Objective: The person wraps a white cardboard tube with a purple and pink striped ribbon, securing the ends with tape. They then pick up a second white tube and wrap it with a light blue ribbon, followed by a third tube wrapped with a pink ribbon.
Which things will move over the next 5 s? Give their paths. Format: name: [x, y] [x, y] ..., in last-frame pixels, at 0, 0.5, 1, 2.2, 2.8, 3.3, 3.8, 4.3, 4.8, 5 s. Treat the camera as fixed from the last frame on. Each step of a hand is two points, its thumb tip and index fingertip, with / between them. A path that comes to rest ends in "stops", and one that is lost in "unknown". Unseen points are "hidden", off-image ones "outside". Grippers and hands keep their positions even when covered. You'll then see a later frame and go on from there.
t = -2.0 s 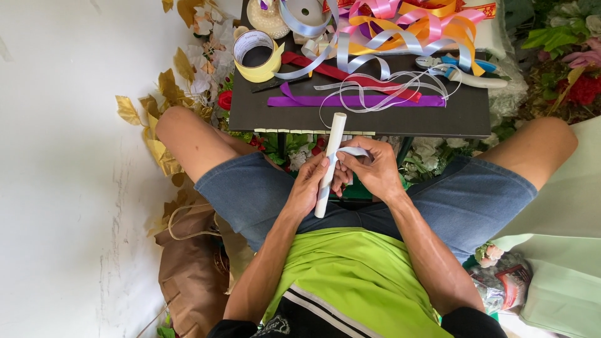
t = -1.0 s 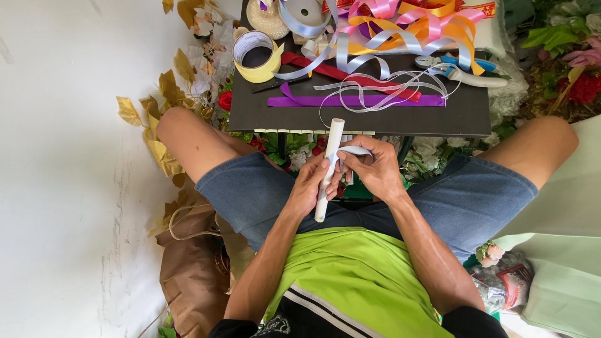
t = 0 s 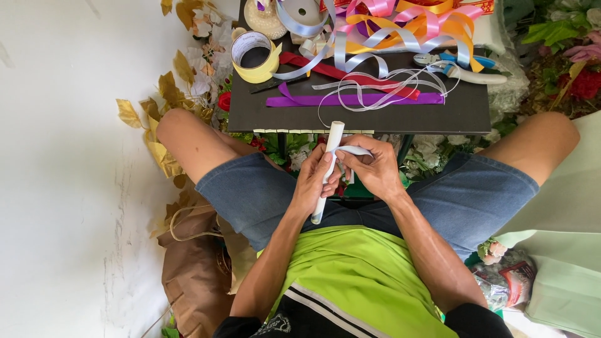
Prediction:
white cardboard tube: [327, 173] [327, 173] [330, 176] [332, 179] [288, 140] [291, 142] [291, 144] [287, 141] stops
light blue ribbon: [334, 157] [337, 156] [341, 157] [344, 162] [284, 134] [286, 136] [288, 140] [283, 138] stops
left hand: [330, 155]/[340, 160] [331, 154]/[341, 168] [334, 160]/[344, 161] [341, 149]/[350, 165] [255, 116]/[283, 124] [259, 122]/[286, 123] [250, 121]/[278, 121] [245, 118]/[273, 118] stops
right hand: [340, 151]/[337, 156] [347, 149]/[343, 156] [351, 147]/[349, 144] [353, 147]/[360, 140] [323, 167]/[310, 164] [325, 169]/[315, 177] [334, 158]/[316, 186] [333, 156]/[325, 185] [330, 160]/[319, 182] [331, 161]/[324, 179]

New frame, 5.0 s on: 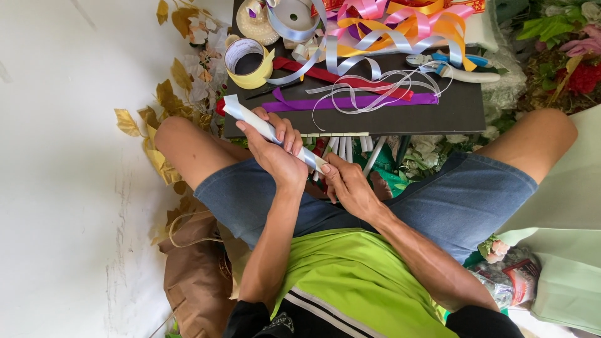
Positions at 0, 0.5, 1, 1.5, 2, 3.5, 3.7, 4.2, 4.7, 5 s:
white cardboard tube: [280, 142] [284, 144] [283, 143] [295, 150] [296, 142] [296, 150] [294, 147] [291, 149] [286, 147] [285, 147]
light blue ribbon: [277, 138] [280, 139] [275, 139] [291, 145] [295, 140] [290, 147] [288, 144] [286, 145] [276, 139] [278, 140]
left hand: [239, 125]/[266, 121] [244, 127]/[272, 125] [244, 135]/[270, 131] [259, 130]/[287, 130] [263, 126]/[295, 126] [254, 127]/[281, 128] [254, 127]/[282, 128] [251, 130]/[278, 131] [245, 126]/[273, 131] [245, 126]/[273, 133]
right hand: [327, 163]/[321, 180] [326, 160]/[323, 189] [324, 170]/[321, 167] [322, 160]/[312, 176] [320, 162]/[312, 174] [334, 149]/[316, 186] [330, 153]/[321, 186] [337, 164]/[313, 171] [317, 181]/[312, 187] [321, 169]/[316, 190]

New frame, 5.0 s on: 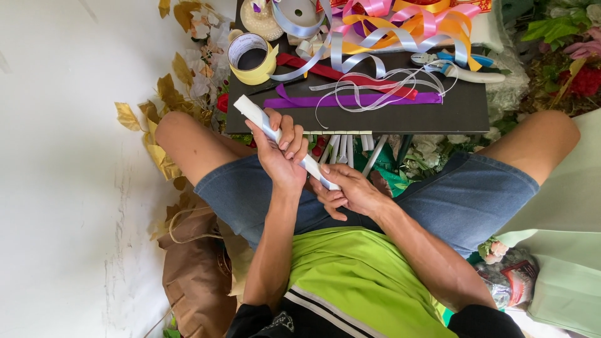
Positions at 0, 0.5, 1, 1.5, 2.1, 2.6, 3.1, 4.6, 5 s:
white cardboard tube: [286, 144] [291, 147] [293, 148] [293, 151] [312, 159] [333, 164] [334, 163] [303, 142] [302, 139]
light blue ribbon: [279, 137] [282, 140] [277, 130] [280, 137] [311, 154] [333, 163] [334, 163] [304, 144] [303, 143]
left hand: [246, 122]/[274, 130] [250, 124]/[278, 134] [249, 125]/[280, 136] [254, 122]/[285, 139] [286, 124]/[323, 135] [313, 129]/[349, 136] [332, 135]/[349, 143] [282, 122]/[300, 112] [282, 121]/[299, 112]
right hand: [322, 167]/[317, 188] [323, 168]/[317, 185] [327, 169]/[322, 181] [321, 171]/[320, 188] [339, 139]/[338, 128] [344, 127]/[347, 131] [347, 125]/[348, 129] [327, 161]/[315, 173] [324, 161]/[317, 170]

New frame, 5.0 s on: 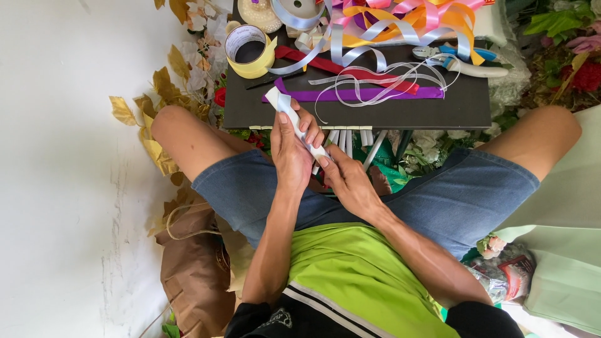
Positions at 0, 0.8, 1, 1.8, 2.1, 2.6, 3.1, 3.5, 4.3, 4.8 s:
white cardboard tube: [302, 134] [303, 134] [303, 142] [289, 144] [290, 144] [299, 140] [299, 140] [311, 167] [353, 172] [322, 172]
light blue ribbon: [304, 139] [305, 136] [300, 140] [285, 141] [286, 141] [297, 139] [295, 138] [313, 167] [360, 161] [324, 165]
left hand: [282, 116]/[300, 107] [279, 116]/[298, 111] [270, 115]/[287, 113] [248, 116]/[268, 116] [251, 117]/[271, 120] [273, 119]/[292, 119] [271, 120]/[290, 119] [307, 144]/[320, 149] [355, 163]/[368, 167] [319, 143]/[334, 148]
right hand: [324, 157]/[317, 166] [320, 161]/[325, 155] [351, 146]/[321, 155] [323, 169]/[320, 183] [316, 175]/[309, 187] [311, 176]/[319, 189] [313, 172]/[321, 165] [336, 164]/[336, 145] [372, 152]/[371, 143] [377, 129]/[373, 135]

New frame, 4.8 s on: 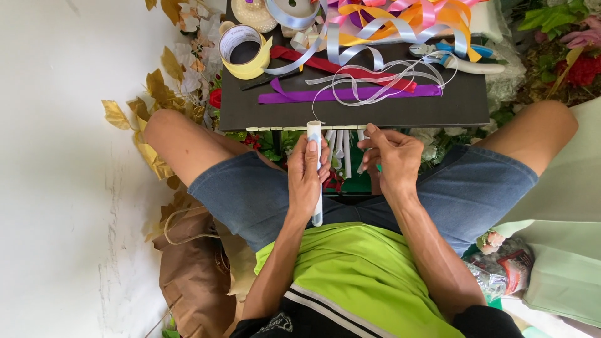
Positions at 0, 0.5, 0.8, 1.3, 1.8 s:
small piece of tape: [365, 127] [364, 129] [332, 142] stops
left hand: [312, 143]/[326, 148] [315, 144]/[329, 150] [320, 146]/[334, 155] [324, 147]/[339, 154] [331, 148]/[342, 158]
right hand: [369, 128]/[365, 134] [366, 126]/[364, 130] [339, 139]/[339, 145] [329, 141]/[332, 143] [332, 144]/[335, 144]

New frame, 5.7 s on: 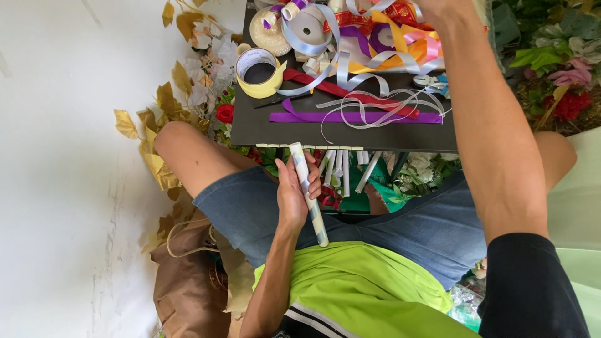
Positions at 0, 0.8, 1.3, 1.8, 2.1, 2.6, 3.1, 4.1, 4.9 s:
white cardboard tube: [309, 194] [325, 188] [286, 167] [278, 168] [270, 166] [269, 167] [271, 170] [285, 170] [350, 224]
light blue ribbon: [309, 194] [326, 191] [287, 169] [280, 170] [272, 168] [271, 169] [273, 172] [293, 173] [348, 226]
pink ribbon: hidden [340, 150] [344, 161] [351, 161] [355, 162] [359, 164] [363, 167] [349, 238] [363, 239]
left hand: [276, 161]/[313, 161] [341, 145]/[345, 153] [295, 132]/[308, 133] [289, 134]/[300, 139] [280, 133]/[288, 144] [280, 136]/[280, 142] [278, 139]/[275, 144] [245, 146]/[259, 148] [349, 199]/[360, 180]

